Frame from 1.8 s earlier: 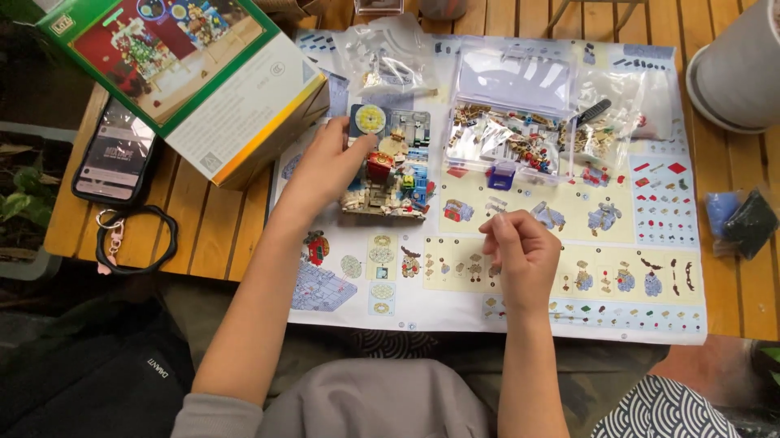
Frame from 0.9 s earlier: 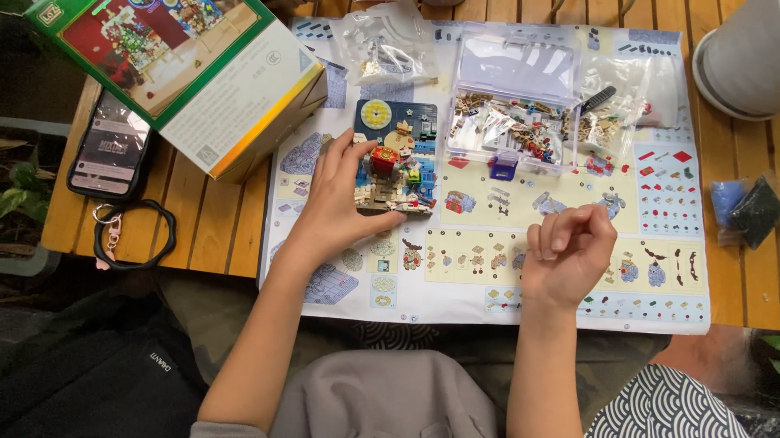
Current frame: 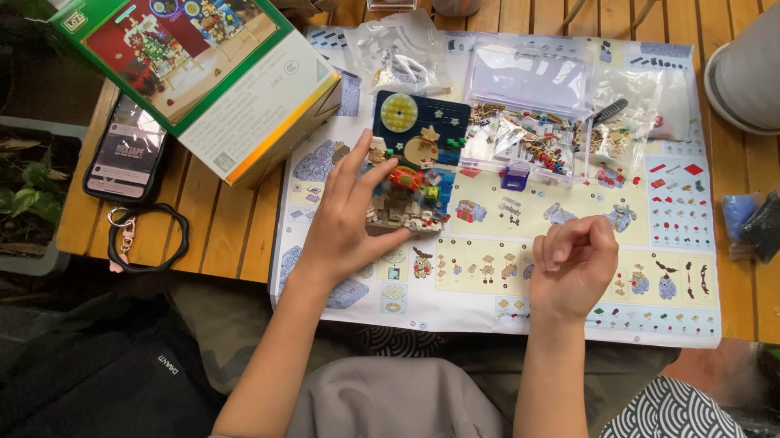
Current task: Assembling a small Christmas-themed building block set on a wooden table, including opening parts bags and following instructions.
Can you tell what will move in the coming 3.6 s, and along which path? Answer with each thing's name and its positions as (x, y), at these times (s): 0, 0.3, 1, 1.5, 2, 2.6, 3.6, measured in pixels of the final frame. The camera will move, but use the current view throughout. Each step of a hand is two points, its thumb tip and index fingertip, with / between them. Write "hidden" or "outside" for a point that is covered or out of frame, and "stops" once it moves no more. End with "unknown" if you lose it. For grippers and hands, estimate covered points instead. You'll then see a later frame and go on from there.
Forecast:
Christmas building block model: (414, 164) (405, 165) (412, 125) (412, 116) (400, 129) (433, 196) outside
left hand: (411, 229)/(398, 163) (410, 226)/(382, 155) (428, 199)/(406, 114) (422, 186)/(404, 106) (387, 180)/(339, 134) (396, 213)/(399, 173) (403, 190)/(414, 162)
right hand: (601, 222)/(576, 235) (599, 222)/(572, 236) (598, 216)/(570, 232) (566, 207)/(550, 225) (429, 185)/(456, 149) (454, 221)/(480, 174) outside

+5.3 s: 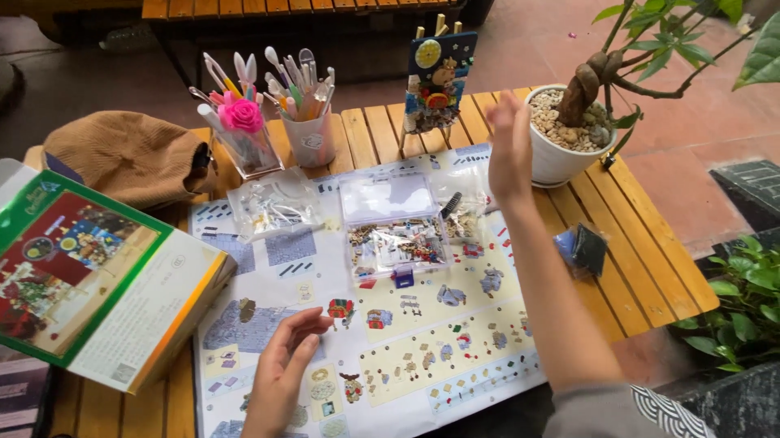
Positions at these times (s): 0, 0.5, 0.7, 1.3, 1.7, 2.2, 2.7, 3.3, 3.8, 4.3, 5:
left hand: (313, 334)/(323, 311) (323, 328)/(328, 304) (326, 330)/(332, 306) (354, 269)/(344, 255) (350, 251)/(352, 244) (363, 255)/(351, 247) (364, 308)/(335, 269) (371, 347)/(338, 291) stops

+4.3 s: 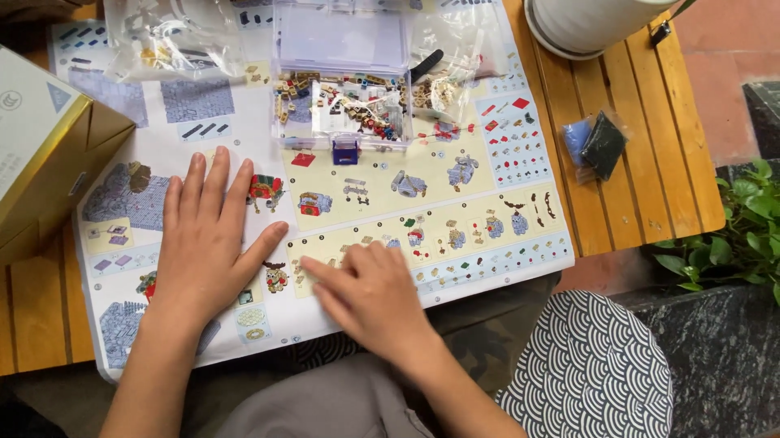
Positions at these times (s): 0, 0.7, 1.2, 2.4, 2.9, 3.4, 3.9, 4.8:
left hand: (280, 228)/(249, 163) (284, 227)/(250, 161) (286, 225)/(250, 162) (275, 222)/(271, 184) (261, 214)/(270, 185) stops
right hand: (320, 284)/(305, 261) (550, 226)/(553, 208) (515, 235)/(517, 212) (327, 318)/(320, 283) (319, 295)/(307, 269) (508, 224)/(516, 203) (388, 312)/(373, 298) (373, 289)/(370, 278)

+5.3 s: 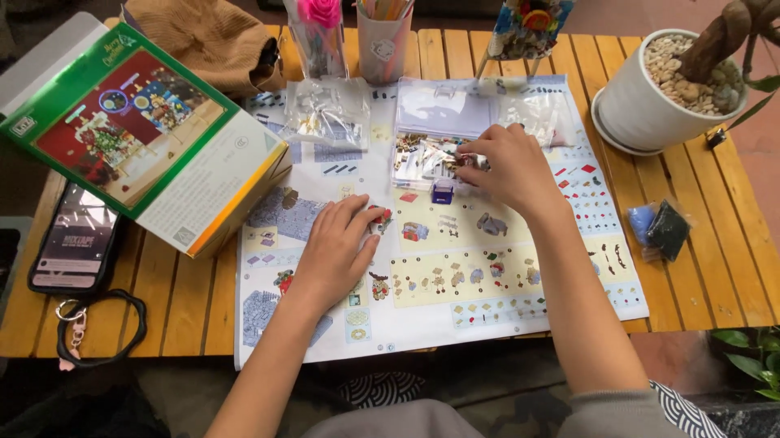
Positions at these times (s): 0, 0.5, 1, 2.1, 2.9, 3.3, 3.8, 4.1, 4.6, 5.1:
small packet with printed white card: (441, 158) (441, 158) (439, 156) (473, 127) (441, 140) (444, 141) (393, 134) (356, 122) (348, 116) (374, 137)
clear bag of tan bricks: (533, 119) (533, 119) (533, 119) (533, 119) (533, 119) (533, 119) (533, 119) (540, 113) (584, 68) (586, 63)
left hand: (375, 238)/(381, 213) (376, 230)/(378, 207) (416, 165)/(404, 160) (422, 147)/(407, 124) (425, 143)/(429, 135) (420, 145)/(429, 143) (371, 122)/(385, 124) (329, 115)/(339, 116) (326, 112)/(331, 117) (373, 145)/(373, 145)
right hand: (464, 174)/(465, 156) (450, 173)/(454, 152) (455, 170)/(457, 151) (473, 140)/(473, 126) (453, 150)/(444, 139) (463, 143)/(448, 129) (505, 122)/(509, 109) (529, 146)/(550, 153) (586, 102)/(591, 97) (577, 105)/(581, 94)

